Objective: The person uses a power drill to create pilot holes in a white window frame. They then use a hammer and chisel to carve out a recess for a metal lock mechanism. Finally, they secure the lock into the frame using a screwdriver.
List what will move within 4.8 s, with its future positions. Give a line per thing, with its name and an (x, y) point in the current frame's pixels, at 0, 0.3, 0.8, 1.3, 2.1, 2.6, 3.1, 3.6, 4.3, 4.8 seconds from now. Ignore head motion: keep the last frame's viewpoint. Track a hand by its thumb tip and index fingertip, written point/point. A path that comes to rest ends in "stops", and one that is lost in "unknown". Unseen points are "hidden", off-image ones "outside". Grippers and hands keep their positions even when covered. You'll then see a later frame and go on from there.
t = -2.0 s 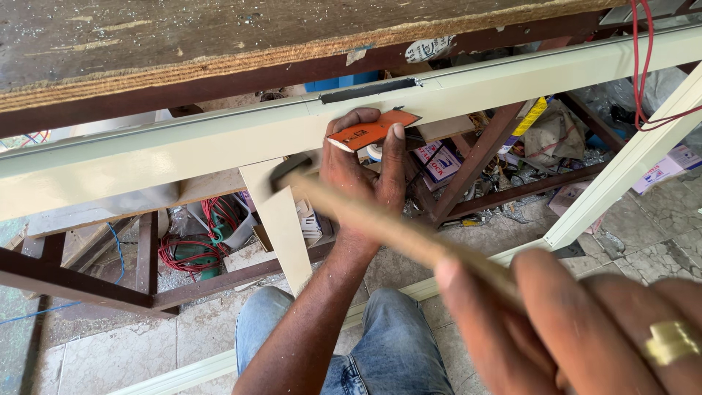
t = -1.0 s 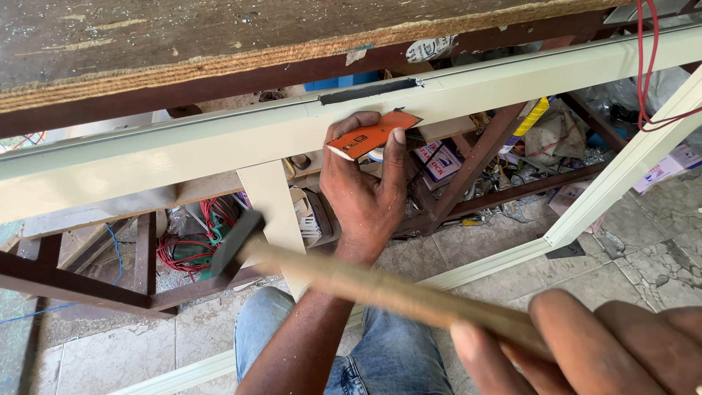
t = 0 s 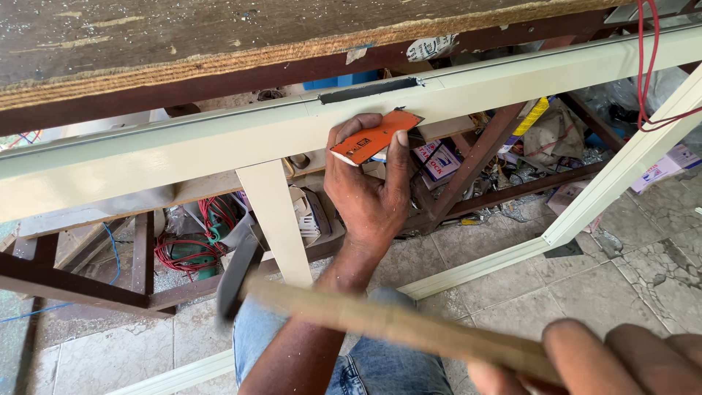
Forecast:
wooden-handled hammer: (389, 323) (398, 294) (401, 279) (421, 307) (418, 292) (417, 287) (449, 221) (471, 297) (416, 264) (401, 226)
right hand: (499, 336)/(492, 294) (512, 320)/(497, 288) (508, 332)/(506, 298) (522, 341)/(505, 313) (522, 318)/(496, 278) (552, 310)/(528, 265) (541, 323)/(523, 281) (581, 342)/(561, 315) (540, 334)/(508, 316) (505, 292)/(449, 247)

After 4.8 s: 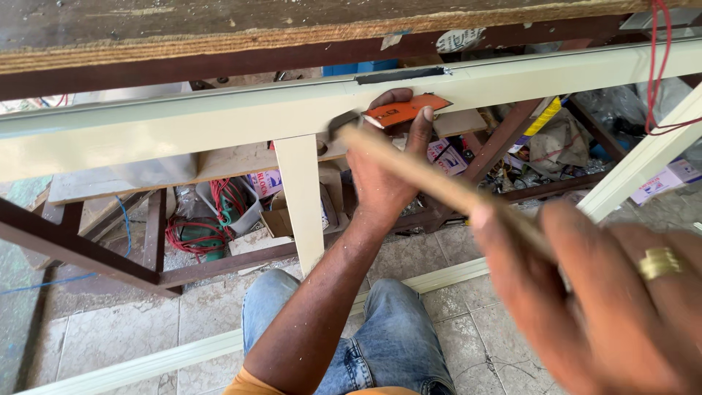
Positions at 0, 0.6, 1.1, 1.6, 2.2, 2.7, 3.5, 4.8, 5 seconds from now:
wooden-handled hammer: (433, 183) (446, 264) (505, 228) (509, 226) (536, 230) hidden hidden hidden hidden
flat orange chisel blade: (406, 111) (389, 149) (389, 182) (392, 152) (395, 32) (446, 60) (443, 64) (447, 60) (450, 59)
left hand: (432, 116)/(411, 106) (409, 149)/(393, 126) (398, 182)/(397, 166) (403, 148)/(394, 133) (422, 18)/(405, 17) (443, 33)/(435, 33) (456, 45)/(445, 55) (469, 68)/(453, 63) (466, 74)/(454, 65)
right hand: (528, 247)/(480, 201) (539, 330)/(525, 299) (531, 302)/(532, 269) (526, 296)/(531, 264) (548, 308)/(556, 276) (562, 48)/(563, 42) (516, 48)/(507, 49) (520, 28)/(517, 43) (522, 27)/(520, 43)

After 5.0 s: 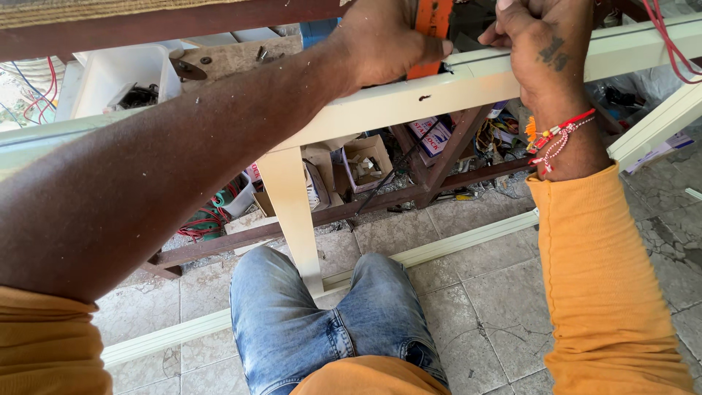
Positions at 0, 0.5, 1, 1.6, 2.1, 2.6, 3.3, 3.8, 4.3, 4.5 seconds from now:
flat orange chisel blade: (430, 35) (423, 38) (423, 39) (413, 36) (437, 22) (417, 37) (422, 46) (415, 48) (425, 55) (415, 48)
left hand: (446, 50)/(434, 42) (413, 4)/(412, 33) (413, 12)/(414, 38) (409, 14)/(404, 26) (419, 6)/(412, 13) (431, 14)/(429, 4) (435, 11)/(427, 21) (410, 43)/(407, 27) (441, 36)/(422, 34) (431, 27)/(412, 23)

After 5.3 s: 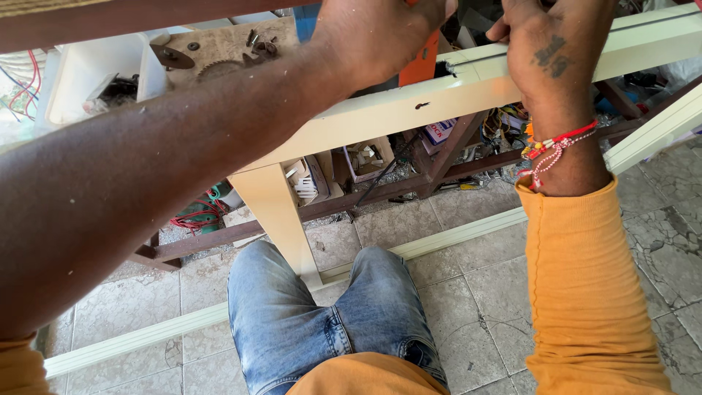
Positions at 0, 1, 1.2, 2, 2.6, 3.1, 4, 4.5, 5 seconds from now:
wooden-handled hammer: hidden hidden hidden outside (673, 74) (563, 103) (479, 203) (511, 202) (549, 195)
flat orange chisel blade: (420, 49) (402, 11) outside (367, 78) (381, 84) (386, 85) (386, 98) (359, 105) (371, 74)
right hand: outside outside outside (557, 21)/outside (603, 167)/(614, 145) (539, 195)/(562, 165) (506, 254)/(519, 239) (520, 264)/(541, 243) (544, 266)/(571, 245)

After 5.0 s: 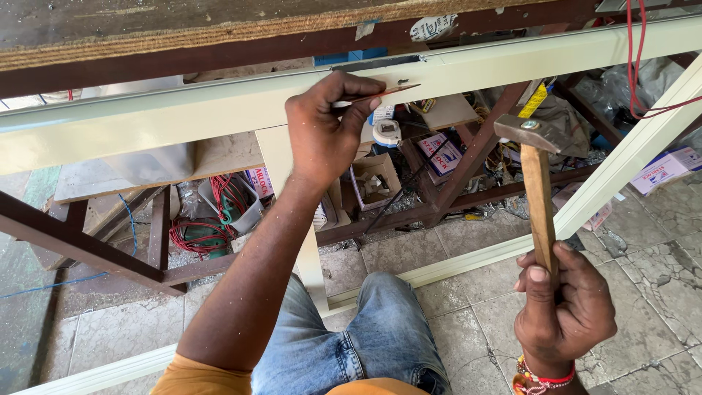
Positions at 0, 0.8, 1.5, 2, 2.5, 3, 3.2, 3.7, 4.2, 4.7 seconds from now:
wooden-handled hammer: (539, 201) (546, 179) (559, 170) (564, 167) (545, 159) (395, 150) (400, 146) (400, 163) stops
flat orange chisel blade: (378, 94) (395, 65) (375, 90) (377, 90) (383, 83) (377, 86) (381, 85) (379, 91) stops
left hand: (377, 95)/(373, 87) (398, 71)/(398, 53) (396, 92)/(378, 78) (396, 93)/(376, 81) (402, 82)/(383, 78) (399, 82)/(376, 78) (401, 81)/(376, 77) (402, 87)/(377, 84) stops
right hand: (538, 266)/(561, 246) (554, 245)/(576, 222) (566, 233)/(589, 210) (571, 230)/(596, 208) (579, 216)/(597, 189) (456, 236)/(440, 188) (454, 236)/(430, 188) (453, 264)/(450, 218) (463, 262)/(441, 215) (469, 274)/(458, 227)

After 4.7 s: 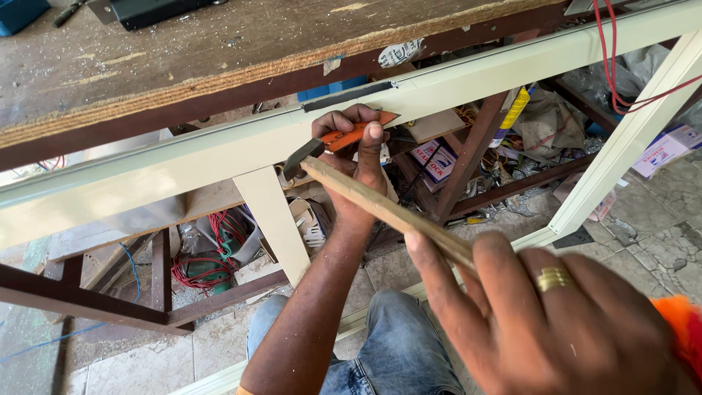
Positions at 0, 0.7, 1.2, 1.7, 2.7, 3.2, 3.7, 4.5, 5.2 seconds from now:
wooden-handled hammer: (378, 206) (377, 207) (382, 278) (399, 280) hidden hidden hidden hidden hidden
flat orange chisel blade: (355, 132) (356, 131) (332, 151) (364, 269) outside hidden hidden hidden hidden
black metal lock body: (160, 10) (160, 10) (160, 10) (160, 10) (182, 8) (247, 17) (330, 29) (355, 100) (355, 107)
left hand: (374, 127)/(351, 128) (376, 126)/(353, 127) (347, 149)/(334, 147) (384, 273)/(396, 256) (159, 9)/outside unknown
right hand: (459, 318)/(441, 269) (451, 298)/(421, 252) (482, 332)/(458, 306) (435, 322)/(445, 288) outside unknown

